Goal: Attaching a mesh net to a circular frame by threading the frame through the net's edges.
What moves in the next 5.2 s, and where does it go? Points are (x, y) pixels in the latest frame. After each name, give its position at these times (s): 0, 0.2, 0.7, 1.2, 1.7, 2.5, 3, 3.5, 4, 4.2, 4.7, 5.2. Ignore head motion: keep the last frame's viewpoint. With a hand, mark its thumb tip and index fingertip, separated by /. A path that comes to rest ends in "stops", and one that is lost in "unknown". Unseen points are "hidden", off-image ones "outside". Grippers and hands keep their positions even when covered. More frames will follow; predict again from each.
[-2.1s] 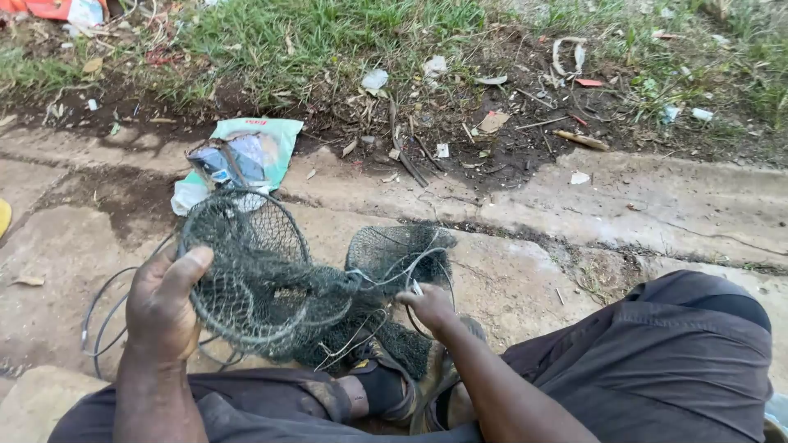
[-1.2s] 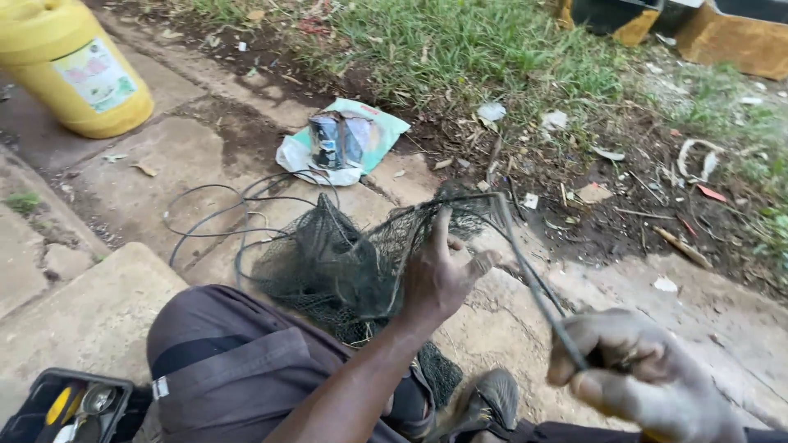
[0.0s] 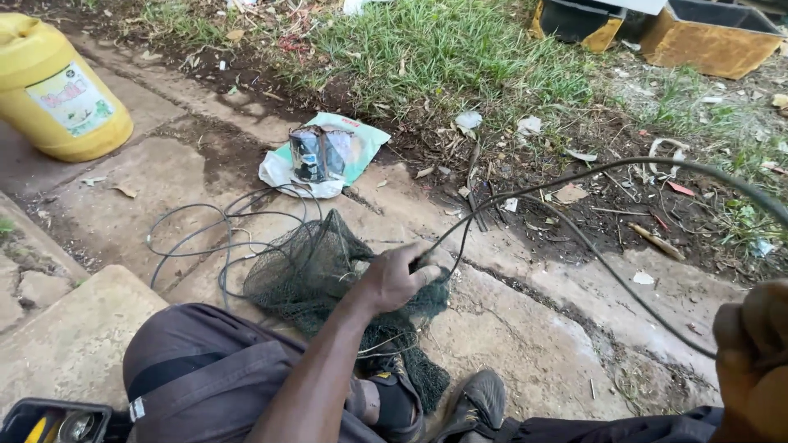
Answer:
dark green mesh net: (345, 289) (330, 284) (338, 286) (337, 284) (361, 288) (377, 287) (364, 285) stops
circular wire frame: (603, 178) (540, 241) (557, 234) (589, 268) (672, 266) (572, 258) (539, 281) (496, 287) (470, 265) (459, 249) (500, 260) (555, 262)
small metal blade: hidden hidden hidden hidden hidden (536, 279) (495, 284) (527, 279) (513, 281) stops
left hand: (438, 267)/(439, 256) (433, 266)/(433, 261) (466, 304)/(472, 280) (456, 311)/(458, 309) (455, 284)/(446, 255) (465, 272)/(469, 268) (455, 279)/(445, 275) (455, 253)/(452, 265) (464, 281)/(468, 261) (476, 280)/(478, 246) (474, 303)/(447, 260) (463, 300)/(446, 260)
right hand: outside/(787, 327) (745, 239)/(782, 272) (482, 262)/(480, 258) (521, 252)/(517, 262) (628, 245)/(622, 268) (511, 273)/(509, 272) (481, 285)/(485, 316) (504, 262)/(501, 308) (502, 265)/(486, 303) (492, 266)/(476, 303) (502, 268)/(489, 306) (498, 270)/(484, 312)

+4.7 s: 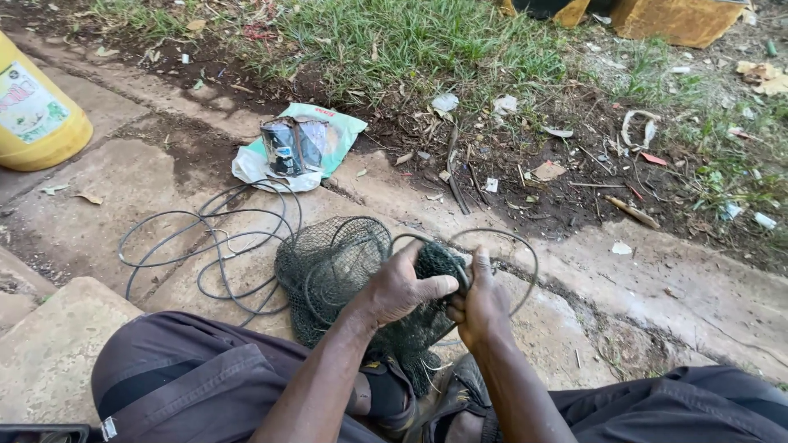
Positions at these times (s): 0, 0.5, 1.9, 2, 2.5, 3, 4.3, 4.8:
dark green mesh net: (345, 277) (347, 279) (375, 257) (375, 256) (368, 243) (367, 249) stops
circular wire frame: (480, 240) (534, 238) (487, 193) (483, 193) (463, 214) (464, 214) (463, 210) (466, 205)
small metal blade: (493, 263) (493, 265) (544, 243) (533, 242) (493, 240) (496, 248) (495, 236) (498, 241)
left hand: (456, 285)/(427, 244) (446, 283)/(426, 244) (511, 254)/(497, 251) (522, 245)/(500, 247) (483, 260)/(453, 261) (475, 264)/(459, 267) (485, 247)/(467, 257) (483, 240)/(471, 255)
right hand: (482, 248)/(472, 287) (479, 250)/(467, 293) (546, 260)/(543, 244) (536, 260)/(532, 246) (496, 256)/(498, 240) (499, 266)/(505, 243) (497, 247)/(505, 223) (498, 256)/(509, 235)

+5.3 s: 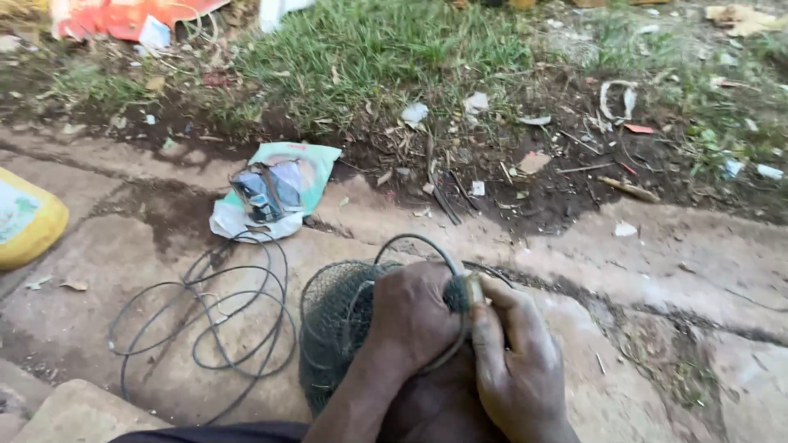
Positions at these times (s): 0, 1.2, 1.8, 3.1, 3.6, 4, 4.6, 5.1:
small metal blade: (474, 290) (483, 293) (466, 279) (472, 283) (472, 290) (470, 280) (456, 280) (465, 282)
left hand: (476, 288)/(448, 305) (474, 284)/(454, 293) (473, 291)/(463, 293) (481, 276)/(462, 295) (477, 277)/(458, 300) (474, 290)/(477, 292) (467, 292)/(471, 286) (470, 298)/(474, 302)
right hand: (481, 312)/(485, 281) (501, 307)/(487, 286) (470, 308)/(474, 262) (480, 306)/(485, 268) (479, 315)/(484, 276) (483, 303)/(482, 265) (468, 309)/(467, 267) (476, 308)/(474, 266)

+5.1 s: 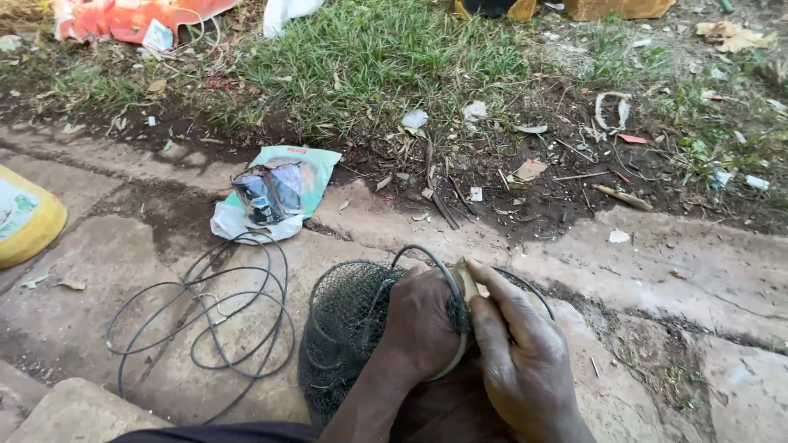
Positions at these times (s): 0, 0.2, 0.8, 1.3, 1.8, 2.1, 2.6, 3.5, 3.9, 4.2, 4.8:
small metal blade: (465, 282) (464, 287) (468, 293) (470, 306) (469, 292) (505, 292) (526, 292) (478, 304) (479, 308) (475, 305) (471, 303)
left hand: (469, 298)/(473, 303) (474, 296)/(472, 297) (470, 300)/(467, 272) (467, 301)/(461, 280) (470, 291)/(469, 294) (487, 314)/(470, 286) (473, 289)/(466, 281) (487, 270)/(466, 285) (470, 275)/(464, 297) (470, 268)/(464, 298) (480, 276)/(462, 290)
right hand: (476, 306)/(475, 266) (476, 309)/(475, 271) (478, 313)/(477, 277) (479, 327)/(476, 293) (482, 312)/(473, 279) (504, 325)/(521, 275) (521, 330)/(545, 277) (483, 329)/(489, 277) (483, 336)/(490, 288) (479, 333)/(485, 287) (469, 323)/(478, 279)

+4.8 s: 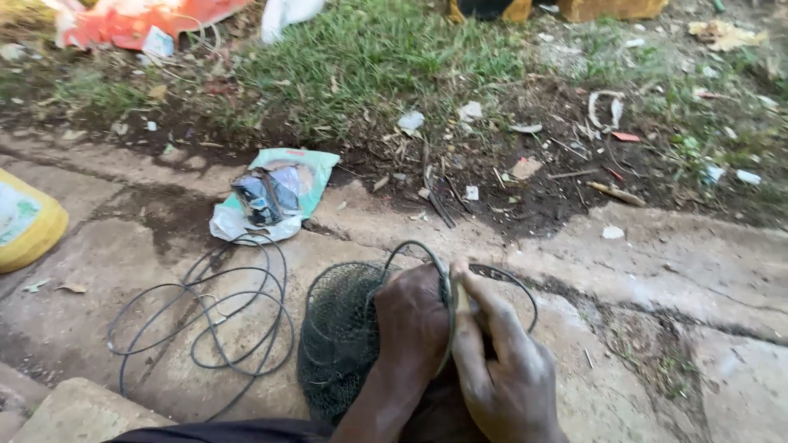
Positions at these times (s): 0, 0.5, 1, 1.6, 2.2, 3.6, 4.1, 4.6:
small metal blade: (462, 298) (495, 292) (493, 289) (460, 293) (458, 289) (453, 277) (459, 287) (462, 300)
left hand: (471, 274)/(456, 288) (471, 280)/(452, 293) (474, 291)/(467, 284) (463, 297)/(462, 286) (457, 288)/(464, 274) (451, 281)/(459, 269) (460, 282)/(467, 274) (463, 283)/(461, 290)
right hand: (460, 317)/(468, 275) (499, 320)/(519, 269) (502, 316)/(504, 273) (464, 321)/(470, 279) (460, 314)/(466, 273) (455, 301)/(462, 260) (463, 308)/(469, 271) (464, 325)/(469, 282)

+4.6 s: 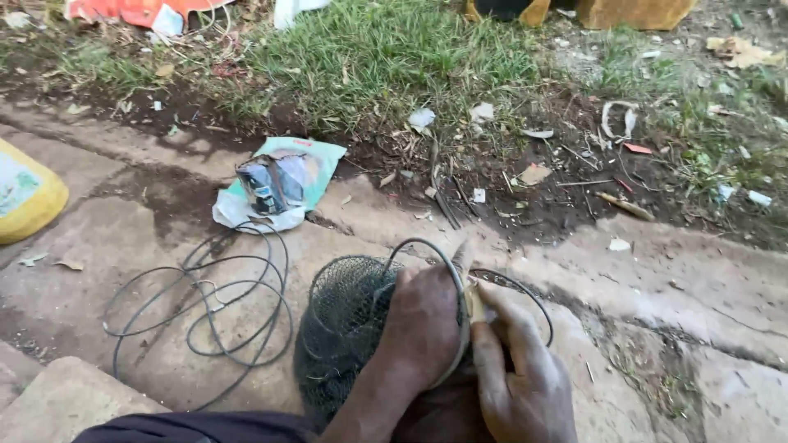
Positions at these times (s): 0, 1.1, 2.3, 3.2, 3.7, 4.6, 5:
dark green mesh net: (345, 326) (343, 334) (345, 332) (347, 332) (340, 329) (330, 338) (346, 348)
circular wire frame: (443, 257) (446, 257) (448, 262) (451, 265) (454, 295) (389, 278) (405, 276)
small metal blade: (475, 304) (470, 295) (468, 289) (512, 263) (457, 227) (407, 253) (431, 257)
left hand: (476, 287)/(472, 293) (476, 301)/(474, 305) (473, 293)/(481, 305) (473, 305)/(480, 289) (466, 311)/(471, 295) (411, 336)/(401, 356) (429, 313)/(438, 328)
right hand: (476, 330)/(484, 286) (477, 329)/(479, 299) (473, 321)/(484, 289) (513, 296)/(531, 245) (454, 251)/(450, 258) (398, 273)/(399, 281) (424, 279)/(425, 285)

